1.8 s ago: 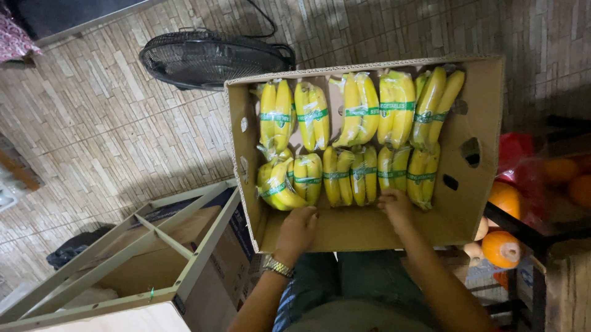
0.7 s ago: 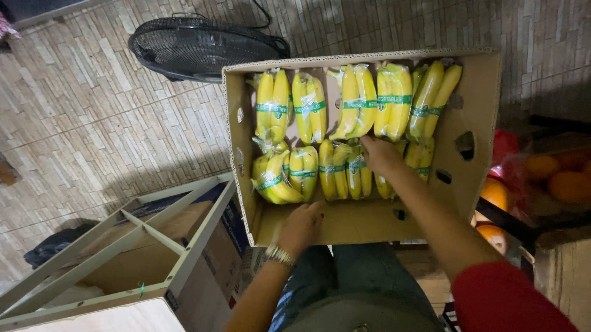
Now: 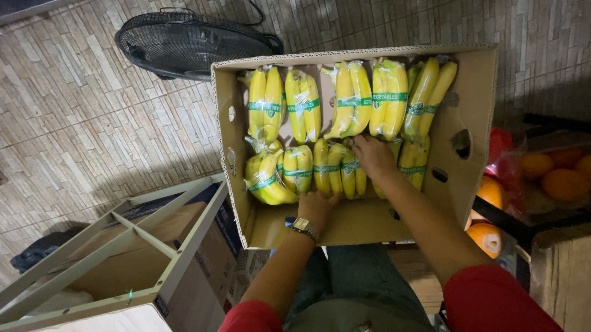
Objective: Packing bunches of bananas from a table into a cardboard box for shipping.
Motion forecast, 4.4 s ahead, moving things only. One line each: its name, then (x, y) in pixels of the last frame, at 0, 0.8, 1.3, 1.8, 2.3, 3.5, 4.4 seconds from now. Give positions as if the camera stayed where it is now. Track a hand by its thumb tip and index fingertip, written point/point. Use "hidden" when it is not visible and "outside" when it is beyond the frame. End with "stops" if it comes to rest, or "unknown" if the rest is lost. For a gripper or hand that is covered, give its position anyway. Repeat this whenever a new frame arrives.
wrapped banana bunch with green tape: (354, 172) (355, 176) (353, 183) (373, 195) (353, 186) (354, 174) (357, 171)
left hand: (321, 207)/(343, 193) (339, 175)/(343, 166) (331, 176)/(332, 177) (323, 177)/(322, 179) (327, 175)/(324, 178) (324, 160)/(317, 143) (334, 150)/(327, 143)
right hand: (353, 149)/(355, 144) (355, 154)/(353, 155) (361, 168)/(355, 167) (408, 209)/(400, 211) (371, 214)/(370, 212) (355, 201)/(356, 196) (357, 194)/(369, 184)

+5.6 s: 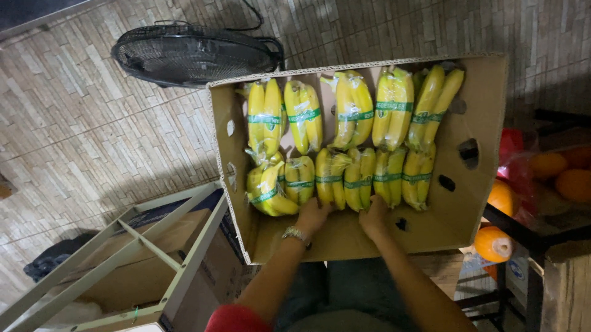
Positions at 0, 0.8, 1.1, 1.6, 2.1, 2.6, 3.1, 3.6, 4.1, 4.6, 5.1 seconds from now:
wrapped banana bunch with long stem: (269, 190) (263, 184) (260, 185) (265, 203) (309, 238) (382, 216) (420, 187) (416, 175) stops
left hand: (327, 205)/(327, 210) (275, 195)/(258, 190) (275, 207)/(263, 196) (269, 230)/(245, 209) (306, 256)/(306, 229) (373, 230)/(370, 220) (345, 216)/(345, 208) (343, 236)/(345, 224) (295, 206)/(294, 195) (283, 195)/(263, 191) (281, 201)/(259, 189)
right hand: (362, 209)/(372, 199) (279, 196)/(280, 183) (272, 188)/(276, 188) (272, 226)/(278, 208) (324, 257)/(325, 231) (389, 242)/(389, 217) (421, 195)/(425, 185) (418, 190)/(425, 176) (389, 195)/(399, 183) (299, 170)/(297, 154) (299, 168)/(297, 161)

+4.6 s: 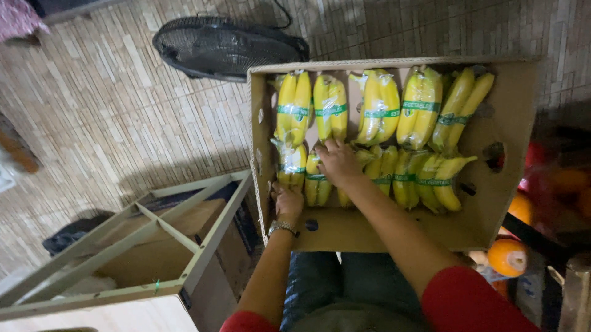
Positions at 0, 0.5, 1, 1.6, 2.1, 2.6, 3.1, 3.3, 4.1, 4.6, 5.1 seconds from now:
small wrapped banana bunch with green tape: (318, 181) (315, 182) (314, 194) (314, 178) (319, 176) stops
left hand: (299, 191)/(279, 186) (297, 196)/(276, 183) (310, 202)/(308, 216) (320, 181)/(299, 164) (321, 181)/(312, 187) (298, 181)/(282, 174) (299, 170)/(281, 169) (300, 177)/(283, 176) (295, 193)/(286, 184) (293, 141)/(278, 144) (287, 133)/(286, 140)
right hand: (319, 166)/(318, 151) (319, 164)/(318, 157) (324, 204)/(326, 202) (337, 236)/(338, 224) (335, 235)/(338, 220) (330, 198)/(329, 182) (311, 164)/(312, 147) (309, 166)/(312, 149) (320, 149)/(316, 136) (328, 111)/(347, 98) (325, 116)/(342, 95)

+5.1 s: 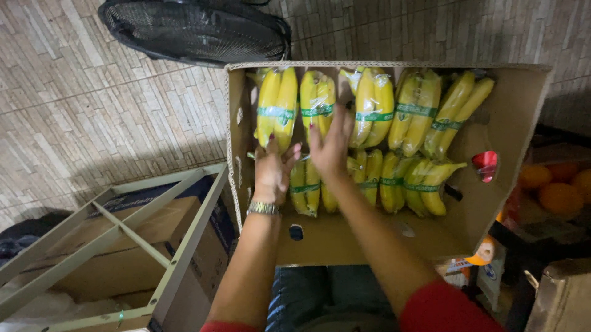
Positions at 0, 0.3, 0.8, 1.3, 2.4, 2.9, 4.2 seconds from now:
wrapped banana bunch with green tape: (276, 112) (283, 158) (345, 239) (402, 206) (410, 199) (415, 197) (388, 193)
left hand: (272, 139)/(269, 143) (282, 181)/(273, 178) (337, 247)/(332, 230) (407, 213)/(392, 188) (393, 219)/(414, 213) (411, 190)/(418, 181) (382, 199)/(367, 172)
right hand: (315, 120)/(335, 96) (322, 197)/(331, 172) (347, 259)/(356, 220) (400, 220)/(398, 202) (393, 226)/(415, 195) (423, 203)/(409, 212) (402, 226)/(398, 216)

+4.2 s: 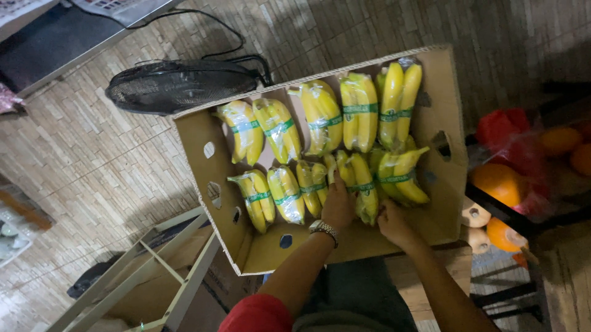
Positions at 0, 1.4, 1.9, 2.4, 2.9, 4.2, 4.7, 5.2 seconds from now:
wrapped banana bunch with green tape: (278, 129) (276, 132) (283, 173) (262, 209) (312, 200) stops
left hand: (355, 194)/(337, 172) (274, 212)/(277, 200) (273, 191)/(283, 194) (254, 208)/(250, 191) (315, 201)/(309, 188) (240, 172)/(233, 160) (207, 267)/(210, 254) (253, 250)/(252, 235)
right hand: (380, 217)/(379, 208) (273, 124)/(281, 111) (298, 181)/(311, 160) (314, 273)/(312, 251) (336, 230)/(341, 209) (308, 187)/(309, 173) (256, 112)/(264, 99) (239, 131)/(247, 115)

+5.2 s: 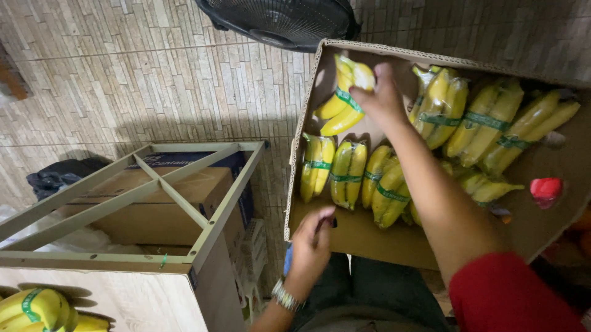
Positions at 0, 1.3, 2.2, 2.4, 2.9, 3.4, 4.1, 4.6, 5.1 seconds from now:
curved wrapped banana bunch with green tape: (347, 98) (358, 185) (362, 182) (358, 181) (361, 182) (356, 189) stops
wrapped banana bunch with green tape: (441, 113) (441, 113) (441, 113) (441, 113) (432, 114) (437, 132) (384, 162) (321, 182) (321, 179)
left hand: (326, 226)/(333, 210) (345, 186)/(350, 179) (363, 209)/(343, 179) (363, 210)/(342, 179) (354, 212)/(343, 185) (353, 229)/(349, 207) (356, 240)/(354, 232) (367, 255)/(361, 250) (366, 257)/(360, 252)
right hand: (353, 90)/(369, 76) (365, 202)/(383, 177) (357, 171)/(349, 160) (361, 166)/(351, 148) (440, 96)/(459, 80) (455, 131)/(457, 108) (413, 156)/(417, 131) (322, 167)/(320, 149) (359, 136)/(356, 99)

